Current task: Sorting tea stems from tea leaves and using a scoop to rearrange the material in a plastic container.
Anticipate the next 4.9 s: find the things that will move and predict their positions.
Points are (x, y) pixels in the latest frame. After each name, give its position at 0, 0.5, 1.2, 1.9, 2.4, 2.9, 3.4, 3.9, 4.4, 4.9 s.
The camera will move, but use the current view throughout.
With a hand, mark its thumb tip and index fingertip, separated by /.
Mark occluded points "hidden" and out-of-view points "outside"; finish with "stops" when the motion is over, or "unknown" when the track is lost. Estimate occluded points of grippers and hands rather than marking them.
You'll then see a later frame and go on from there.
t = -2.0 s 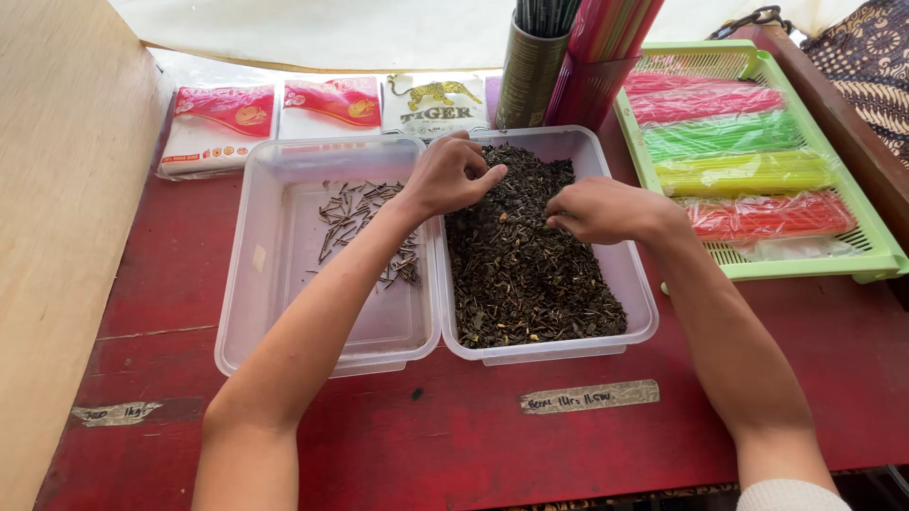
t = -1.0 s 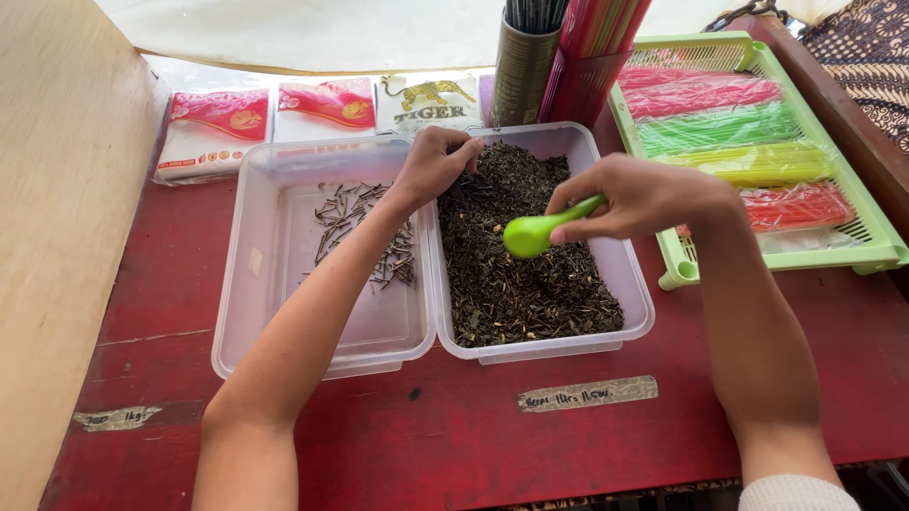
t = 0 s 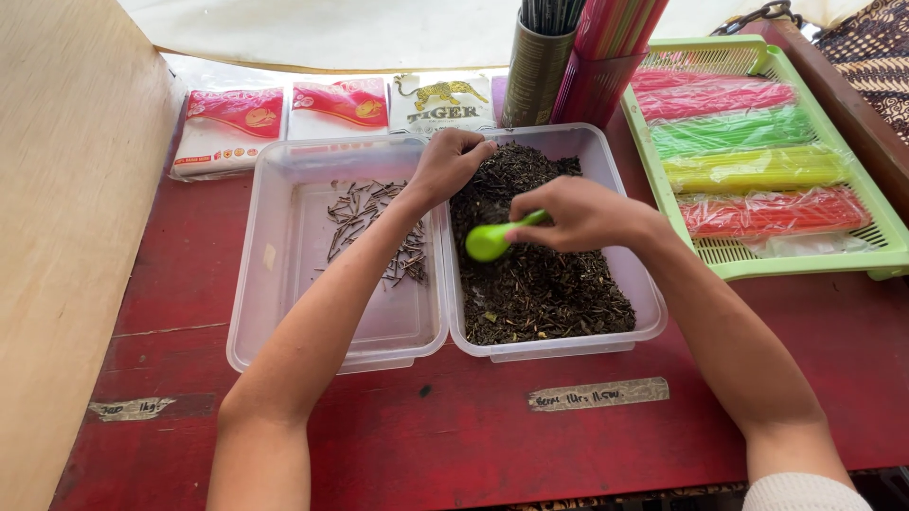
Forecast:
green plastic scoop: (498, 237) (542, 167) (506, 186) (495, 152) (461, 142) (478, 153) (542, 138) (561, 137) (560, 163) (543, 211)
left hand: (493, 144)/(470, 166) (472, 117)/(462, 146) (465, 113)/(462, 142) (460, 109)/(446, 138) (443, 102)/(443, 132) (451, 104)/(438, 137) (453, 104)/(441, 137) (499, 148)/(488, 169) (490, 164)/(498, 168) (490, 161)/(500, 167)
right hand: (511, 234)/(522, 238) (555, 161)/(556, 160) (522, 181)/(542, 191) (505, 152)/(530, 158) (466, 133)/(491, 144) (482, 145)/(499, 133) (552, 127)/(585, 133) (579, 138)/(586, 149) (583, 157)/(575, 161) (562, 198)/(550, 202)

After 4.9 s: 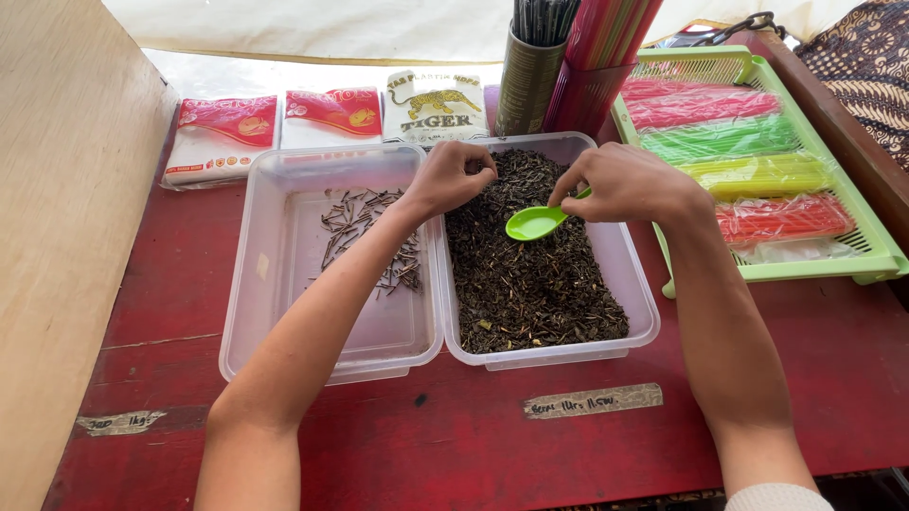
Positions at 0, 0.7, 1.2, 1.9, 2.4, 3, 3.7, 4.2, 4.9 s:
green plastic scoop: (543, 219) (524, 227) (518, 217) (531, 198) (545, 172) (544, 172) (544, 169) (557, 167) (529, 180)
left hand: (489, 169)/(499, 174) (491, 185)/(495, 203) (491, 184)/(498, 195) (493, 186)/(504, 184) (500, 190)/(522, 183) (500, 191)/(518, 179) (500, 183)/(512, 178) (498, 165)/(498, 168) (488, 164)/(488, 161)
right hand: (561, 205)/(549, 210) (535, 222)/(530, 227) (534, 212)/(528, 217) (546, 196)/(539, 198) (565, 177)/(557, 169) (563, 177)/(555, 166) (568, 174)/(558, 162) (571, 165)/(565, 156) (540, 138)/(553, 165)

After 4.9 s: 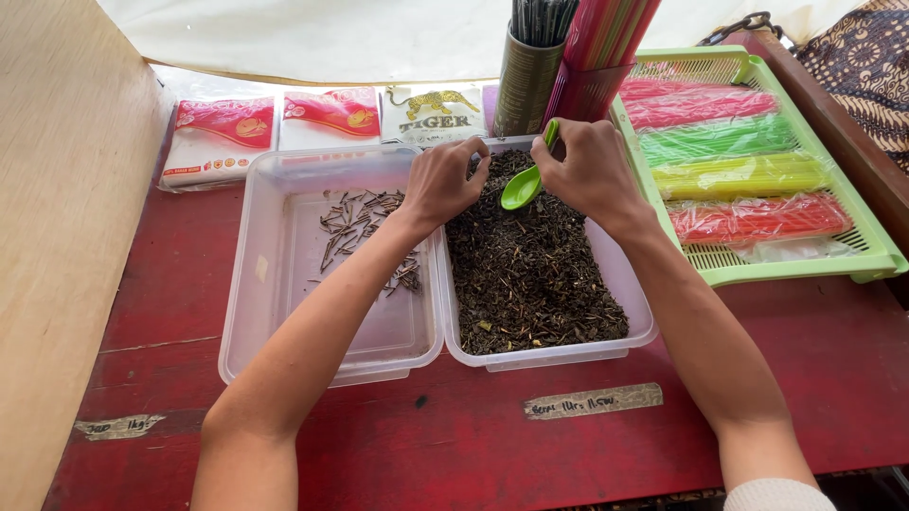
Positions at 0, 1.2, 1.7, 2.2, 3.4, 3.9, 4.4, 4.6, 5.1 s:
green plastic scoop: (528, 180) (527, 172) (535, 155) stops
left hand: (487, 164)/(487, 161) (496, 179)/(492, 183) (494, 172)/(493, 171) (497, 179)/(500, 172) (497, 179)/(512, 170) (498, 177)/(506, 168) (496, 180)/(504, 172) (500, 186)/(508, 177) (504, 187)/(507, 176)
right hand: (539, 138)/(552, 165) (547, 135)/(539, 153) (560, 122)/(550, 139) (564, 120)/(554, 137) (564, 119)/(554, 138) (566, 120)/(555, 136) (563, 121)/(553, 139) stops

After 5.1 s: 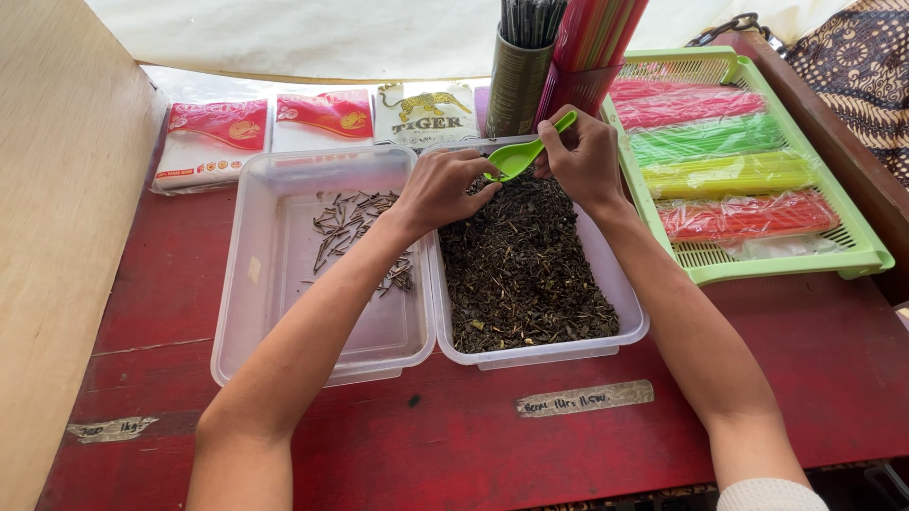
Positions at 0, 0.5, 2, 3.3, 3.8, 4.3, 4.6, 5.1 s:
small brown tea stem: hidden hidden hidden (489, 171) (487, 162) (483, 154) (471, 138) (405, 194)
left hand: (496, 188)/(499, 177) (499, 188)/(496, 175) (484, 176)/(491, 163) (490, 183)/(497, 173) (486, 165)/(493, 161) (483, 156)/(485, 152) (465, 141)/(467, 142) (400, 200)/(402, 200)

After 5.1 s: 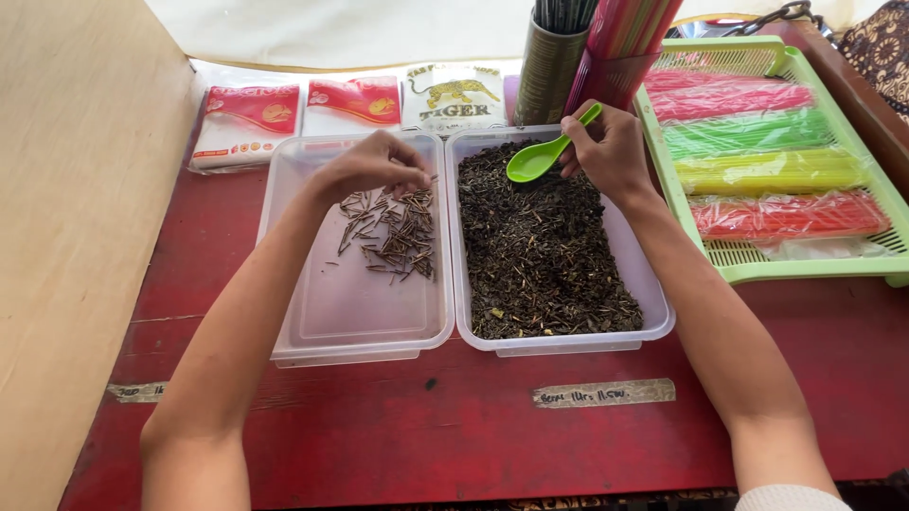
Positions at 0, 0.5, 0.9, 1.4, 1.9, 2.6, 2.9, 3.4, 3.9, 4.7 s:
green plastic scoop: (545, 153) (553, 140) (561, 126) (560, 129) (559, 131) (558, 133) (557, 134) (557, 131) (569, 132) (551, 131)
left hand: (427, 185)/(428, 186) (409, 185)/(386, 202) (471, 155)/(475, 148) (503, 183)/(529, 168) (507, 194)/(521, 185) (511, 187)/(509, 187) (511, 184)/(511, 184) (507, 176)/(508, 177) (506, 173)/(509, 171) (504, 173)/(513, 170)
right hand: (566, 118)/(559, 136) (572, 106)/(570, 122) (582, 96)/(582, 115) (578, 97)/(578, 115) (577, 98)/(576, 117) (583, 98)/(570, 119) (581, 100)/(569, 120) (583, 98)/(572, 117) (592, 95)/(592, 114) (567, 106)/(564, 122)

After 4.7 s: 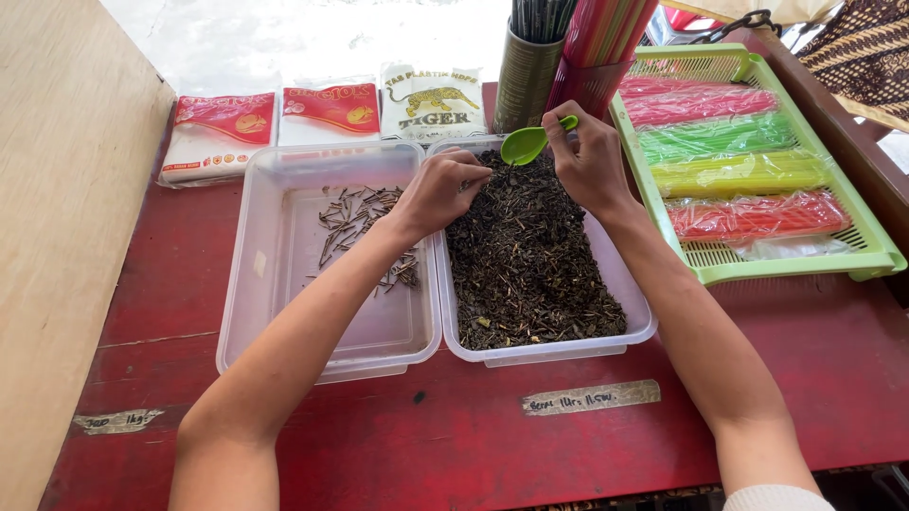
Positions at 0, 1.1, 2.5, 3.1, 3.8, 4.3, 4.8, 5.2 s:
right hand: (548, 115)/(544, 131) (551, 125)/(542, 144) (563, 111)/(548, 130) (562, 118)/(550, 138) (557, 112)/(554, 127) (544, 126)/(554, 131) (533, 129)/(539, 145) (557, 115)/(558, 136)

